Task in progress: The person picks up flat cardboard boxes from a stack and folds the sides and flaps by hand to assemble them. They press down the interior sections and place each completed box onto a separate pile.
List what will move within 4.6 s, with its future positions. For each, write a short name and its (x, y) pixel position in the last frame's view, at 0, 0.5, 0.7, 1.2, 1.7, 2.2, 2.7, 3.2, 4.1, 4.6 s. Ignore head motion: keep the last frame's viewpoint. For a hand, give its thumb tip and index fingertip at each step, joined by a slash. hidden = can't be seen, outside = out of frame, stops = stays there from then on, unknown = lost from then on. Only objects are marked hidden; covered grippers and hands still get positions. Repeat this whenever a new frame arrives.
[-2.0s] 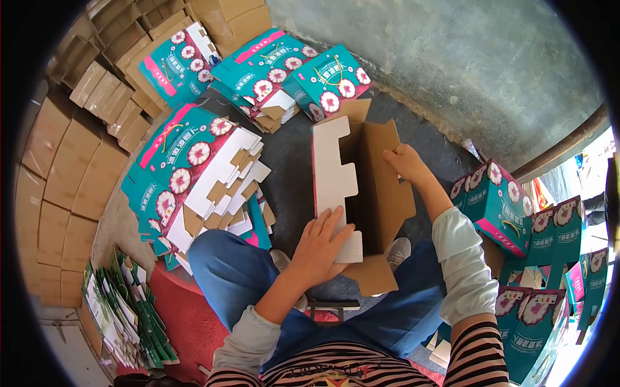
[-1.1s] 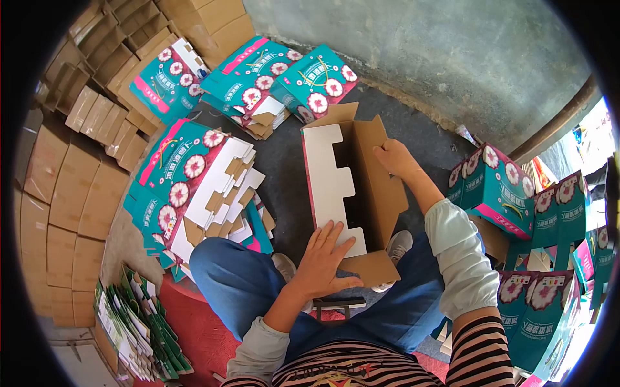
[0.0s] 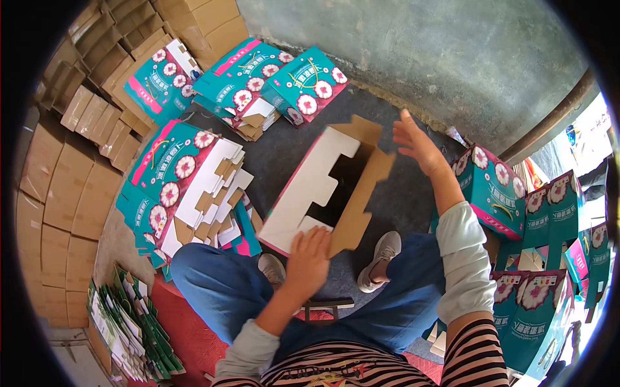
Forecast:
teal and pink cardboard gift box: (327, 192) (300, 199) (296, 199) (295, 198) (293, 205) (314, 209) (322, 165) (312, 149) (342, 211) (341, 214)
left hand: (325, 257)/(326, 233) (271, 237)/(266, 223) (275, 223)/(255, 204) (296, 234)/(284, 215) (250, 223)/(225, 210) (240, 213)/(259, 215) (274, 229)/(255, 200) (223, 208)/(240, 196) (299, 236)/(288, 221) (313, 245)/(296, 228)
right hand: (402, 115)/(390, 131) (358, 151)/(358, 165) (348, 183)/(350, 151) (340, 204)/(326, 180) (339, 172)/(342, 154) (367, 131)/(360, 156) (407, 134)/(395, 145) (411, 128)/(398, 128) (382, 187)/(387, 182) (377, 160)/(388, 165)

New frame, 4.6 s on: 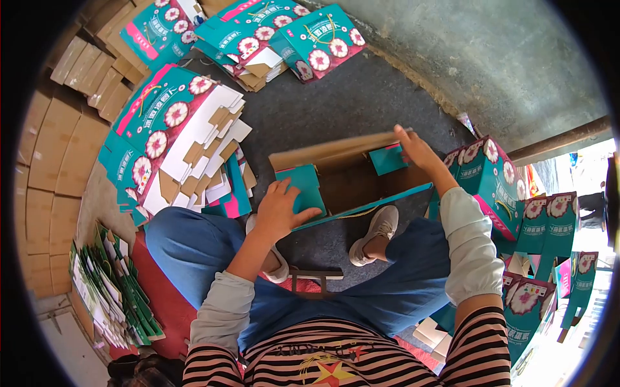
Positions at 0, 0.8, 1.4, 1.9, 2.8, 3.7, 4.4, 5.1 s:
teal and pink cardboard gift box: (349, 182) (352, 190) (349, 190) (346, 190) (349, 187) (346, 187) (432, 153) (517, 186)
left hand: (316, 213)/(298, 191) (291, 209)/(285, 205) (304, 203)/(304, 190) (303, 207)/(312, 194) (312, 217)/(311, 195) (300, 199)/(279, 179) (395, 151)/(378, 132) (491, 199)/(501, 175)
right hand: (395, 130)/(403, 137) (393, 172)/(391, 143) (382, 175)/(377, 147) (379, 174)/(376, 144) (408, 167)/(415, 166) (407, 171)/(411, 162) (506, 165)/(513, 152) (524, 241)/(526, 239)

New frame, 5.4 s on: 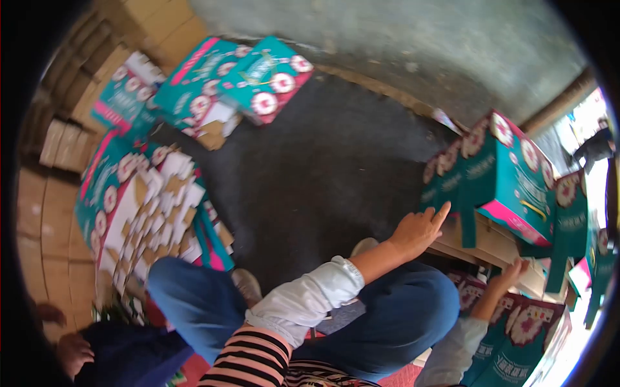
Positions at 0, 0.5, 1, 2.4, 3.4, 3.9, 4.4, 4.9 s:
teal and pink cardboard gift box: (108, 201) (108, 201) (107, 197) (106, 218) (130, 238) (208, 222) (263, 222) (282, 211)
left hand: (435, 235)/(445, 203) (166, 208)/(156, 198) (136, 227)/(114, 207) (107, 237)/(103, 225) (115, 296)/(125, 277) (177, 265)/(183, 252) (221, 253)/(222, 211) (246, 253)/(241, 216)
right hand: (519, 261)/(526, 259) (352, 316)/(339, 293) (306, 270)/(301, 252) (180, 235)/(163, 209) (136, 280)/(133, 272) (276, 293)/(290, 296) (313, 273)/(318, 270) (330, 238)/(334, 223)

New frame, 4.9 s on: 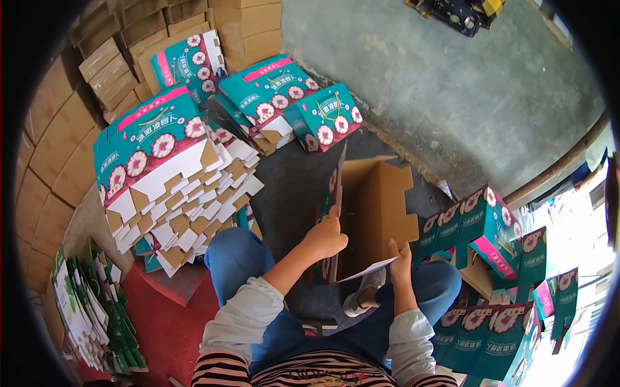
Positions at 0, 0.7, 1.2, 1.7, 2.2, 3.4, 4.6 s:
teal and pink cardboard gift box: (368, 213) (357, 218) (358, 210) (357, 211) (358, 218) (363, 220) (334, 209)
left hand: (337, 236)/(333, 209) (329, 222)/(320, 180) (340, 230)/(346, 188) (355, 241)/(368, 210) (352, 240)/(363, 213) (383, 283)/(378, 260) (312, 234)/(298, 215)
right hand: (391, 240)/(392, 232) (362, 261)/(368, 263) (367, 175)/(372, 146) (364, 179)/(365, 172) (380, 289)/(376, 279) (366, 184)/(366, 175) (386, 201)/(382, 196)

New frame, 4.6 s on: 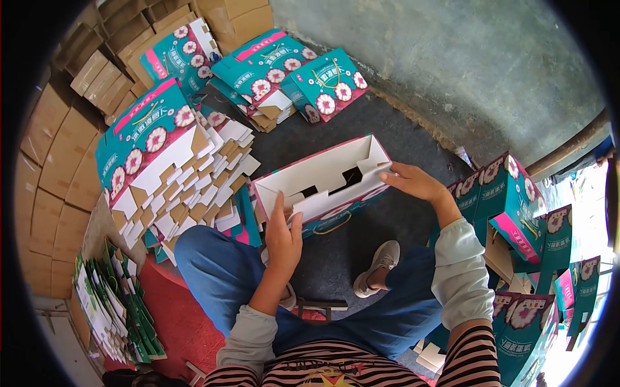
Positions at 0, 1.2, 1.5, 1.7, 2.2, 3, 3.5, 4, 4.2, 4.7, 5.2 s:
teal and pink cardboard gift box: (323, 186) (325, 183) (320, 186) (325, 186) (336, 172) (341, 197) (349, 204) (350, 201) (349, 201) (346, 203) (345, 204)
left hand: (299, 216)/(282, 195) (314, 221)/(305, 204) (294, 209)/(273, 190) (247, 176)/(252, 193) (271, 193)/(279, 184) (268, 206)/(272, 198) (282, 189)/(276, 183) (288, 190)/(282, 190) (303, 197)/(299, 200) (300, 205)/(293, 194) (290, 207)/(290, 208)
right hand: (384, 173)/(382, 166) (364, 202)/(357, 183) (371, 179)/(374, 163) (387, 145)/(387, 148) (422, 130)/(402, 147) (403, 176)/(393, 181) (391, 174)/(400, 161) (383, 166)/(404, 160) (381, 166)/(406, 161) (373, 181)/(384, 185) (399, 177)/(402, 181)

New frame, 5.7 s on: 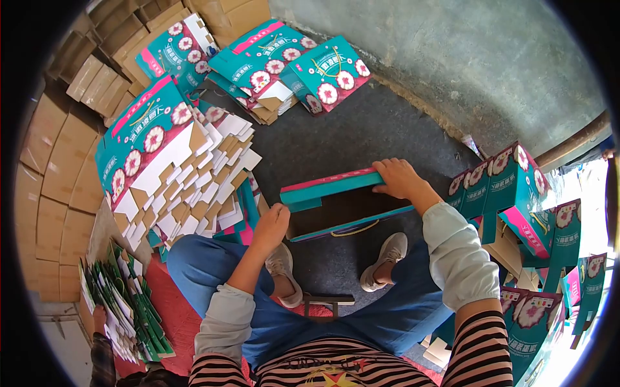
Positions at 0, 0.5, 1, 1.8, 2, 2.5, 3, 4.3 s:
teal and pink cardboard gift box: (349, 203) (348, 202) (342, 201) (342, 201) (346, 199) (351, 194) (530, 146) (565, 210)
left hand: (285, 208)/(285, 211) (288, 206)/(287, 209) (309, 225)/(308, 209) (304, 211)/(301, 206) (291, 199)/(288, 199) (300, 209)/(289, 206) (480, 180)/(475, 136) (264, 250)/(244, 218)
right hand: (377, 192)/(378, 168) (375, 202)/(372, 169) (374, 198)/(369, 167) (386, 209)/(388, 200) (385, 195)/(396, 178) (383, 185)/(402, 172) (552, 225)/(567, 216) (456, 255)/(460, 235)

